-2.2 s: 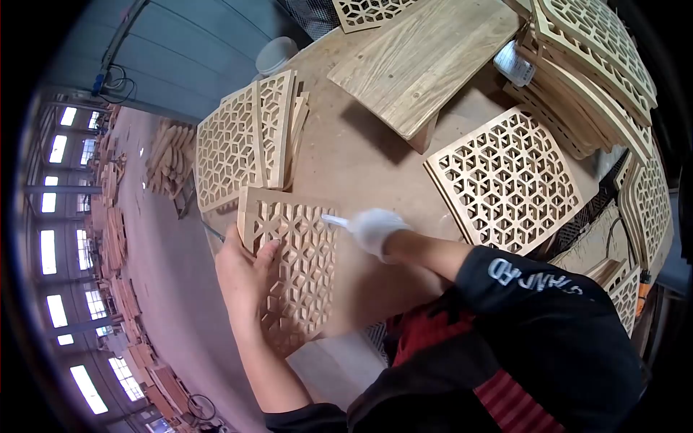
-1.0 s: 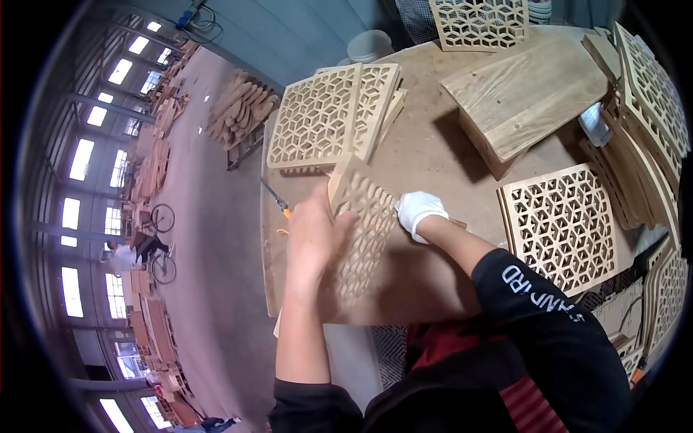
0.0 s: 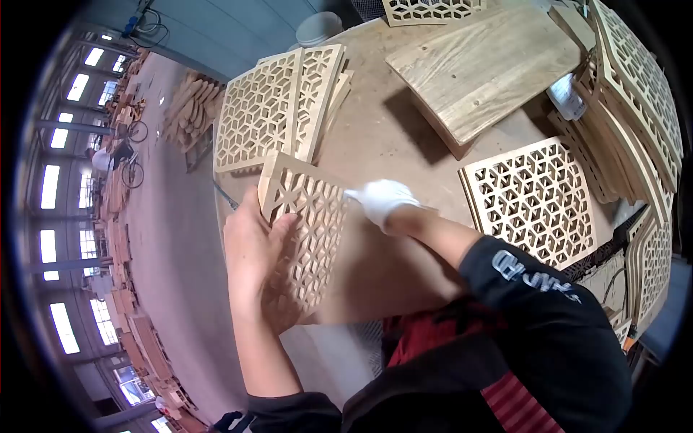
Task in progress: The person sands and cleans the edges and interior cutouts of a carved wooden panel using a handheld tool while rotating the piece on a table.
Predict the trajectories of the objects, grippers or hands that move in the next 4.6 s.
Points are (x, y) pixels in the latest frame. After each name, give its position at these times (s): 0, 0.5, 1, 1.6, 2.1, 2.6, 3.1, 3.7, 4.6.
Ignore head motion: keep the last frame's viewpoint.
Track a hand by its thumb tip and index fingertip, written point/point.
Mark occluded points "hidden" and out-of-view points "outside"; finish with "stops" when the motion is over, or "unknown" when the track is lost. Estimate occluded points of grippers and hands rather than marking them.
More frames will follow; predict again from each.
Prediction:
carved wooden lattice panel: (303, 238) (299, 237) (299, 240) (301, 245) (299, 249) (302, 252) (299, 252) (294, 250) (338, 334)
sandpaper-wrapped sanding stick: (368, 199) (356, 199) (369, 210) (364, 219) (353, 217) (349, 217) (357, 222) (433, 250) (482, 279)
left hand: (289, 216)/(270, 199) (287, 216)/(269, 197) (286, 220)/(269, 202) (285, 220)/(268, 200) (289, 222)/(270, 203) (283, 225)/(268, 203) (291, 231)/(271, 207) (274, 220)/(261, 194) (283, 309)/(266, 267)
right hand: (372, 200)/(355, 198) (348, 203)/(353, 206) (355, 213)/(365, 216) (373, 225)/(373, 222) (346, 227)/(347, 223) (340, 223)/(342, 222) (350, 229)/(359, 225) (439, 256)/(427, 244) (481, 282)/(465, 287)

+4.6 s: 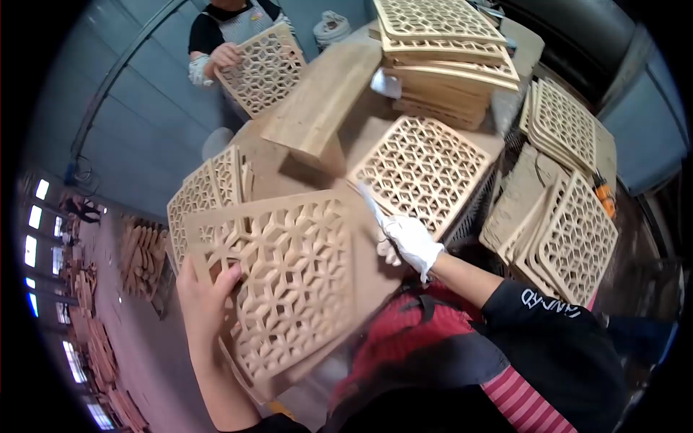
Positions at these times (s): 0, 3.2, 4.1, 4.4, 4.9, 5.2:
carved wooden lattice panel: (284, 284) (364, 241) (306, 263) (297, 269) (298, 263) (298, 260)
sandpaper-wrapped sanding stick: (383, 222) hidden (364, 254) (358, 261) (353, 254) (344, 252)
left hand: (238, 267)/(222, 248) (338, 220)/(321, 178) (280, 236)/(270, 204) (272, 243)/(260, 213) (278, 242)/(264, 214) (280, 240)/(267, 213)
right hand: (383, 223)/(379, 237) (356, 232)/(362, 247) (359, 255)/(358, 256) (351, 261)/(348, 258) (350, 255)/(350, 260) (337, 249)/(333, 250)

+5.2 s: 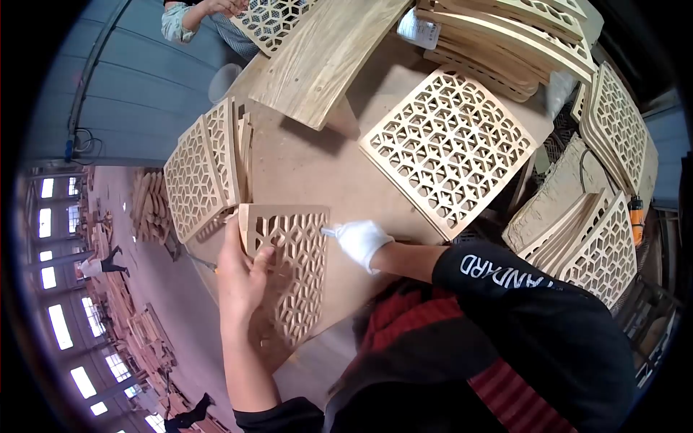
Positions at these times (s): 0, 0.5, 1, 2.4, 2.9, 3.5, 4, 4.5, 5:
carved wooden lattice panel: (287, 275) (282, 274) (276, 268) (261, 264) (259, 261) (247, 262) (248, 274) (251, 268) (254, 266)
sandpaper-wrapped sanding stick: (349, 236) (347, 238) (342, 235) (333, 229) (342, 236) (325, 234) (301, 228) (313, 224) (314, 221)
left hand: (266, 250)/(249, 217) (255, 247)/(241, 214) (253, 245)/(237, 209) (236, 237)/(220, 207) (239, 238)/(225, 209) (237, 236)/(216, 204) (233, 238)/(219, 207) (248, 226)/(231, 203) (249, 224)/(233, 202)
right hand: (340, 234)/(337, 232) (353, 245)/(333, 230) (342, 235)/(341, 234) (328, 234)/(325, 231) (348, 242)/(345, 242) (330, 239)/(326, 238) (299, 230)/(304, 226) (319, 226)/(322, 225) (322, 222)/(324, 223)

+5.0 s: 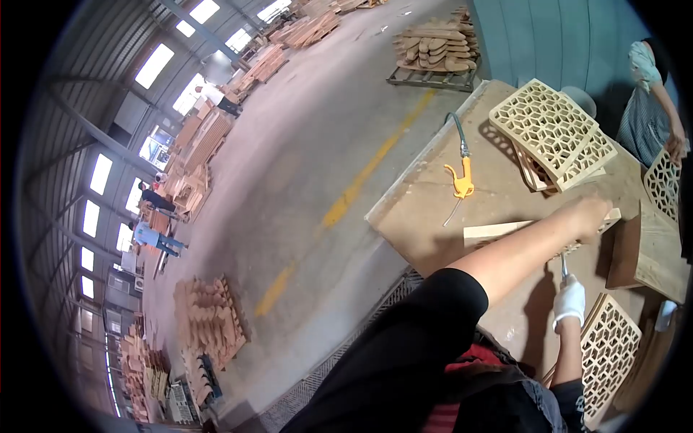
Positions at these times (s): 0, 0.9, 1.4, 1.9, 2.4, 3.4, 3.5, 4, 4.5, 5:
carved wooden lattice panel: (539, 235) (544, 231) (542, 227) (537, 221) (539, 220) (552, 216) (554, 221) (558, 211) (550, 227) (528, 327)
sandpaper-wrapped sanding stick: (565, 277) (570, 266) (563, 300) (566, 304) (577, 275) (578, 299) (577, 298) (563, 279) (584, 288) (642, 304)
left hand: (586, 236)/(598, 216) (589, 218)/(601, 194) (585, 208)/(594, 188) (558, 209)/(558, 187) (554, 218)/(558, 191) (566, 219)/(582, 180) (567, 221)/(593, 182) (559, 249)/(571, 232) (564, 229)/(596, 209) (527, 365)/(549, 355)
right hand: (567, 285)/(563, 285) (565, 259)/(563, 256) (562, 308)/(556, 308) (567, 302)/(566, 293) (576, 268)/(575, 264) (588, 299)/(572, 284) (586, 297)/(569, 283) (572, 268)/(558, 262) (591, 282)/(578, 277) (650, 301)/(635, 290)

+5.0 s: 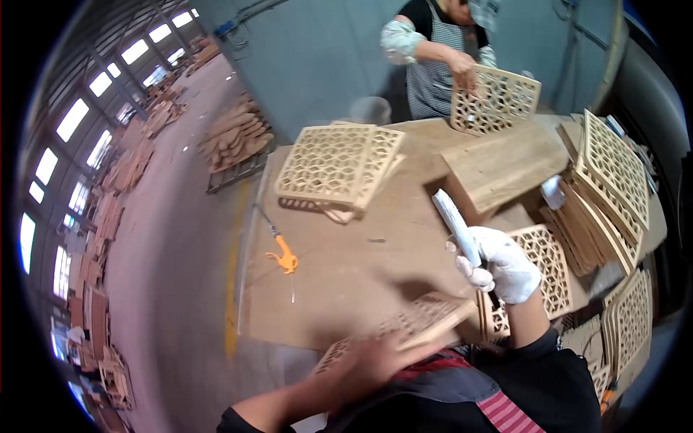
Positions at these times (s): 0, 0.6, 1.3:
carved wooden lattice panel: (401, 333) (392, 350) (392, 350)
sandpaper-wrapped sanding stick: (470, 249) (392, 301) (360, 279)
left hand: (409, 366)/(428, 343) (383, 322)/(375, 290) (333, 296)/(335, 281)
right hand: (476, 241)/(453, 246) (407, 310)/(390, 307) (384, 279)/(385, 273)

